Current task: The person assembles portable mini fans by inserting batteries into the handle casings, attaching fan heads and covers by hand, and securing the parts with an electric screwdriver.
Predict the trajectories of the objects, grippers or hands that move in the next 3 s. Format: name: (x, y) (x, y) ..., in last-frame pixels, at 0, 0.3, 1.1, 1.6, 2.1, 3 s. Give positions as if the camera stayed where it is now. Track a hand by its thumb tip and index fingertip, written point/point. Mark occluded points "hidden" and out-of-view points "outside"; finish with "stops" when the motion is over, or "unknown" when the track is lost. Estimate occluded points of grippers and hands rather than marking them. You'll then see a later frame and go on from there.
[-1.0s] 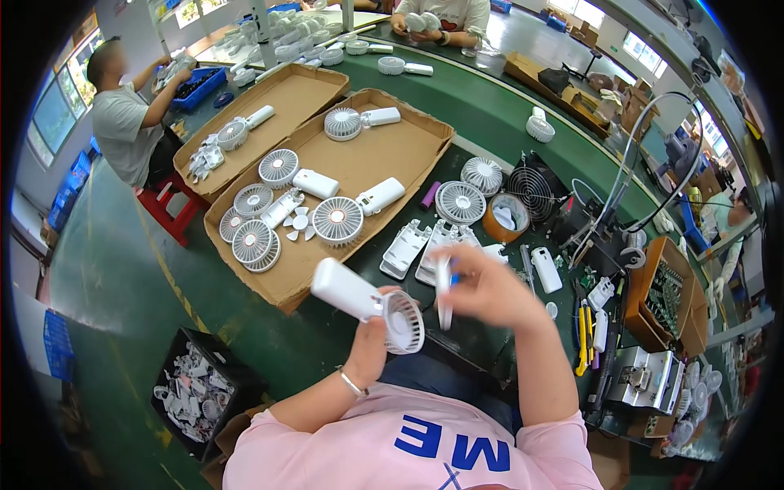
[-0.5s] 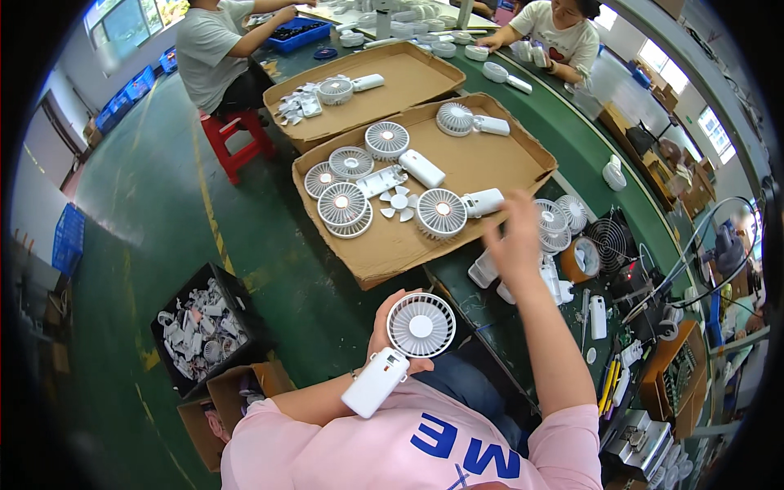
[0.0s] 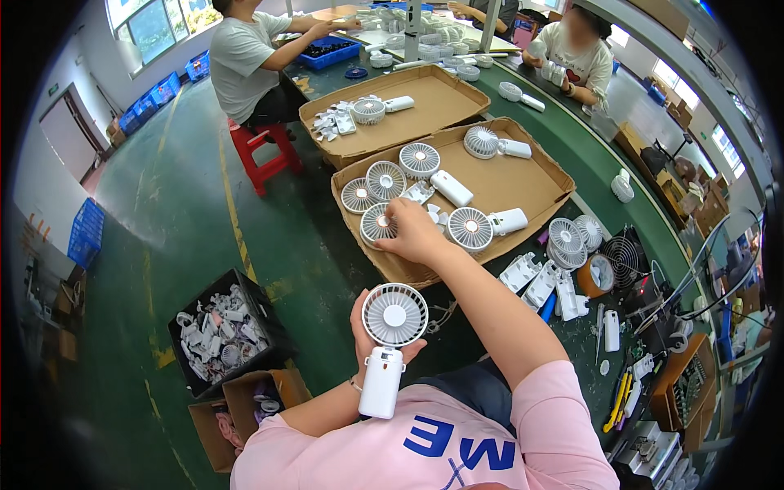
white mini fan body with handle: (388, 344) (425, 343) (526, 394) (538, 390) (556, 387) (561, 234)
round white fan grille cover with rose-gold center: (381, 223) (465, 283) (563, 371) (567, 380) (569, 401) (586, 215)
left hand: (426, 347)/(366, 293) (458, 341)/(407, 285) (537, 394)/(558, 336) (551, 376)/(550, 344) (542, 406)/(554, 373) (555, 256)/(551, 248)
right hand: (382, 241)/(393, 217) (468, 313)/(474, 269) (542, 402)/(565, 360) (550, 395)/(584, 358) (604, 380)/(575, 379) (569, 402)/(567, 402)

